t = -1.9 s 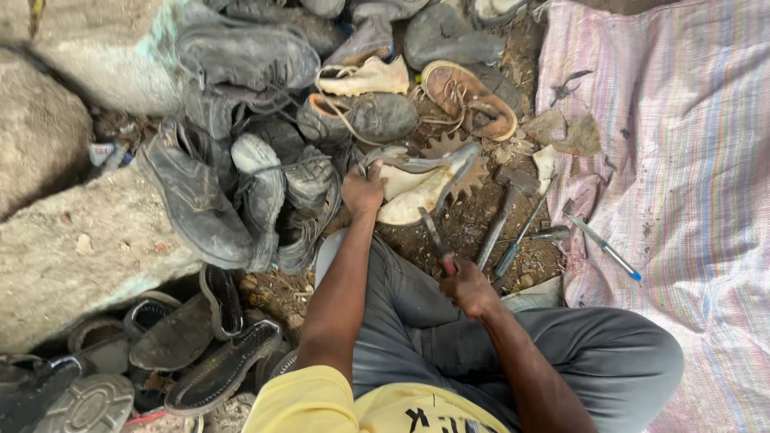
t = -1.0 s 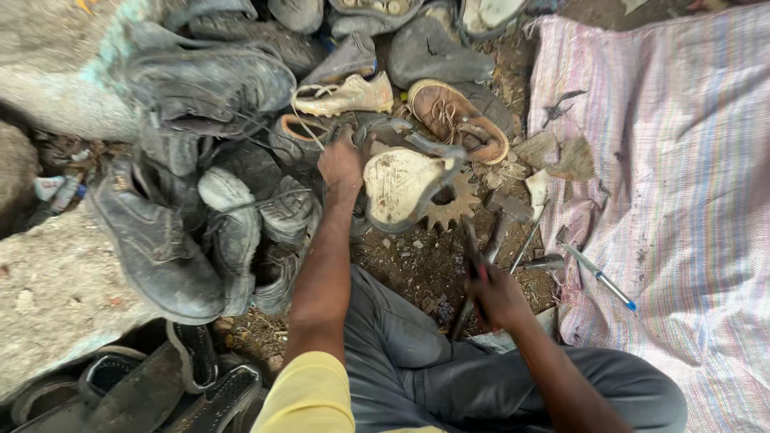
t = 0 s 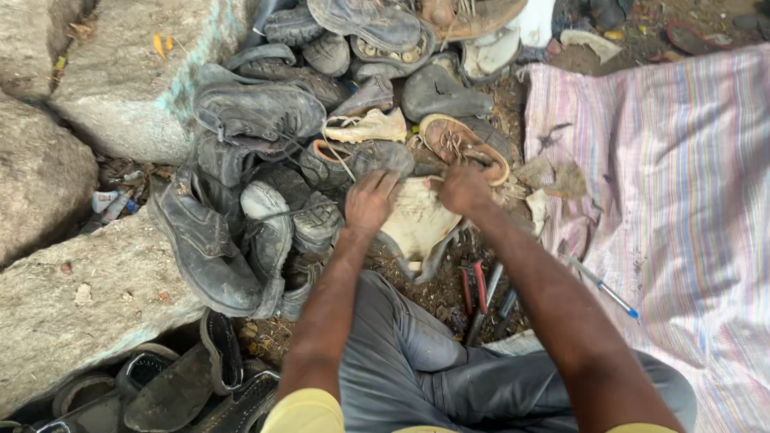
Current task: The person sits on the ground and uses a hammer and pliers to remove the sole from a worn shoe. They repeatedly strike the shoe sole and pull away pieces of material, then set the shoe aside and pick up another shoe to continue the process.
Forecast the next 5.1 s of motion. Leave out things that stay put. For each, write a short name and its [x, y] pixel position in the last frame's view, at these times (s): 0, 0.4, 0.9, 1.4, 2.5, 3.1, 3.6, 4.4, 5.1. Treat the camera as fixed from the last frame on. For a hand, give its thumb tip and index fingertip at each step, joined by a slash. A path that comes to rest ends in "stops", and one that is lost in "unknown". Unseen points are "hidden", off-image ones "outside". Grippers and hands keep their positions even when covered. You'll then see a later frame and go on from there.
gray bicycle seat cover: [423, 255] [417, 258] [424, 255] [427, 256] [433, 208] [397, 262] [452, 228] [376, 240] [417, 231]
cream foam seat pad: [419, 220] [409, 233] [414, 227] [414, 229] [401, 232] [406, 240] [399, 239] [417, 233] [460, 288]
left hand: [400, 187]/[398, 172] [391, 200]/[404, 181] [400, 197]/[413, 180] [408, 196]/[409, 182] [422, 188]/[400, 196] [422, 197]/[401, 197] [424, 191]/[414, 191] [399, 183]/[387, 188] [403, 186]/[385, 199]
right hand: [427, 184]/[439, 190] [425, 202]/[424, 191] [424, 199]/[428, 197] [428, 200]/[428, 191] [434, 228]/[435, 216] [412, 220]/[427, 222] [418, 223]/[422, 217] [445, 215]/[451, 210] [472, 288]/[476, 284]

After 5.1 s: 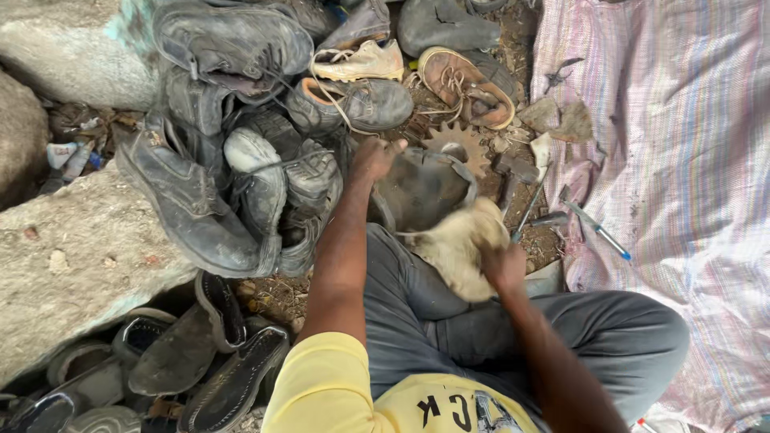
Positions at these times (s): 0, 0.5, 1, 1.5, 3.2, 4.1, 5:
gray bicycle seat cover: [419, 190] [432, 189] [430, 180] [448, 173] hidden hidden hidden
cream foam seat pad: [463, 247] [556, 211] outside hidden hidden hidden hidden
left hand: [405, 143]/[384, 158] [412, 152]/[393, 148] [408, 144]/[392, 148] [403, 142]/[394, 158] [398, 162]/[402, 169] [357, 69]/[342, 54] outside
right hand: [475, 247]/[479, 242] [576, 220]/[570, 219] outside [480, 221]/[476, 230] [520, 235]/[524, 221] [473, 253]/[471, 233] [472, 250]/[469, 235]

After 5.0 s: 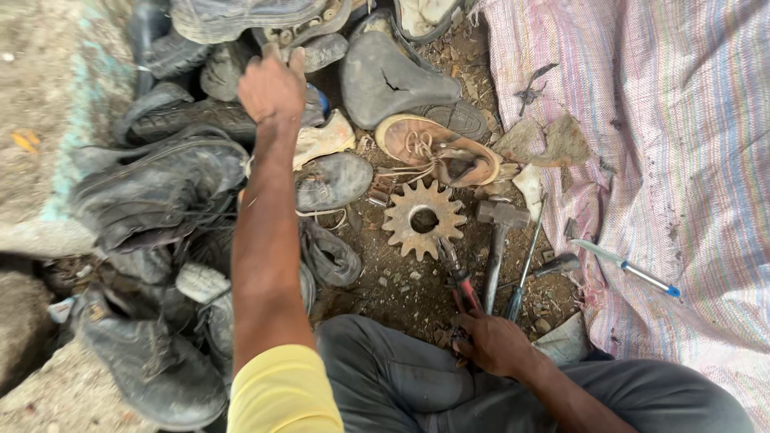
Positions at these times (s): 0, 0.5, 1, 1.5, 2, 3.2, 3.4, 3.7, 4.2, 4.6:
gray-rimmed bicycle seat with tan foam: [310, 22] [310, 22] [310, 22] [354, 38] [336, 59] [395, 254] [386, 258] [400, 236] [402, 249] [387, 236]
dusty gray bicycle seat shell: [313, 52] [313, 170] [320, 190] stops
dark bicycle seat with black-patched underside: [389, 79] [389, 79] [389, 79] [389, 79] [389, 79] [389, 79] [389, 79] [389, 79] [389, 79] [480, 165]
left hand: [298, 49]/[271, 49] [233, 157]/[240, 195] [356, 80]/[349, 74] [346, 73]/[339, 76] [345, 76]/[341, 80] [405, 277]/[400, 266] [433, 236]/[425, 227] [356, 241]/[332, 226] [362, 233]/[351, 242] [358, 221]/[346, 224]
right hand: [459, 345]/[456, 320] [460, 354]/[455, 326] [458, 365]/[455, 339] [460, 377]/[460, 353] [459, 374]/[456, 351] [460, 357]/[461, 340] [461, 352]/[464, 338] [468, 322]/[474, 301] [491, 309]/[495, 285] [506, 186]/[508, 193]

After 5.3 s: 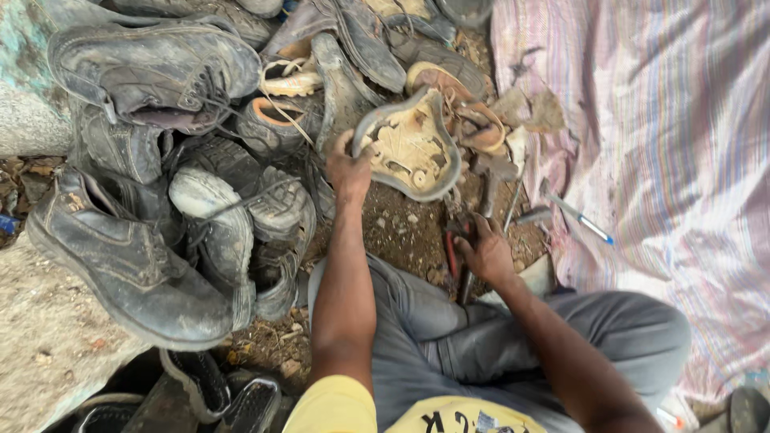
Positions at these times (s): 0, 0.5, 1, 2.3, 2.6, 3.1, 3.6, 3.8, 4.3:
red-handled pliers: [455, 238] [455, 238] [473, 220] [494, 214] stops
metal hammer: [486, 210] [486, 210] [500, 220] [587, 196] [546, 200] [518, 183] [488, 175] [497, 175] [726, 165]
gray-rimmed bicycle seat with tan foam: [409, 147] [412, 146] [405, 147] [405, 147] [409, 140] [391, 139] [403, 129] [401, 131] [408, 126]
left hand: [372, 146]/[356, 135] [417, 187]/[399, 202] [465, 216]/[454, 224] [421, 181]/[393, 187] [393, 163]/[385, 167] [368, 158]/[350, 154] [375, 135]/[366, 130] [365, 131]/[366, 136] [372, 134]/[364, 139]
right hand: [461, 238]/[475, 208] [478, 228]/[485, 229] [497, 220]/[487, 228] [572, 210]/[574, 217] [535, 219]/[539, 229] [516, 220]/[518, 230] [486, 193]/[486, 210] [495, 194]/[493, 214] [528, 167]/[533, 183]

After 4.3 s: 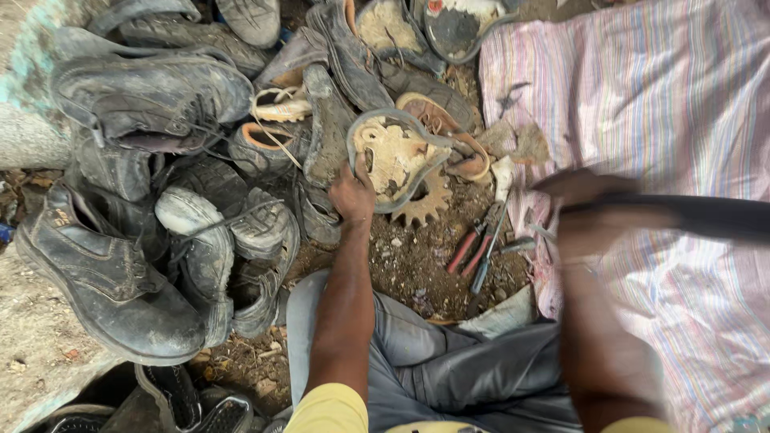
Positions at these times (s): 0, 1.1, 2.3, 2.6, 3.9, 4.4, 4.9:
metal hammer: [686, 214] [489, 217] [698, 204] [469, 216] [469, 254] stops
gray-rimmed bicycle seat with tan foam: [395, 156] [398, 160] [403, 157] [400, 163] [391, 167] [397, 178] [363, 155]
left hand: [360, 162]/[353, 166] [366, 161]/[356, 162] [367, 159]/[361, 164] [368, 165]/[362, 166] [328, 153]/[326, 162] [386, 143]/[378, 134] [341, 181]/[321, 162]
right hand: [505, 203]/[511, 218] [497, 229]/[487, 260] [549, 238]/[558, 236] [472, 235]/[474, 248] [467, 262]/[461, 286] stops

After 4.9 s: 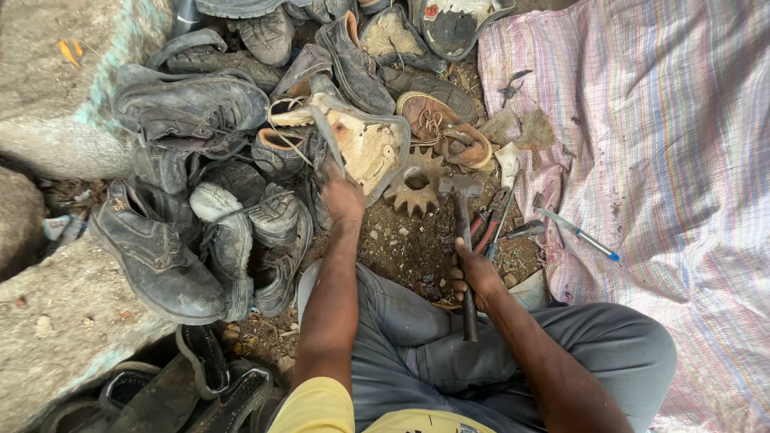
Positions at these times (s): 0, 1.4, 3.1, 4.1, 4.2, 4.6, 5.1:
metal hammer: [463, 231] [668, 96] [651, 190] [693, 181] [491, 174] [459, 227] [452, 259]
gray-rimmed bicycle seat with tan foam: [361, 147] [387, 132] [387, 130] [391, 129] [389, 128] [383, 133] [408, 156]
left hand: [346, 173]/[328, 157] [371, 162]/[350, 141] [371, 144]/[352, 136] [377, 146]/[361, 139] [374, 148]/[358, 139] [364, 150]/[352, 143] [362, 177]/[376, 156]
right hand: [459, 239]/[456, 262] [530, 182]/[543, 197] [553, 221]/[560, 233] [517, 208]/[528, 214] [466, 220]/[477, 228] [462, 243]/[461, 264] [433, 183]/[442, 187]

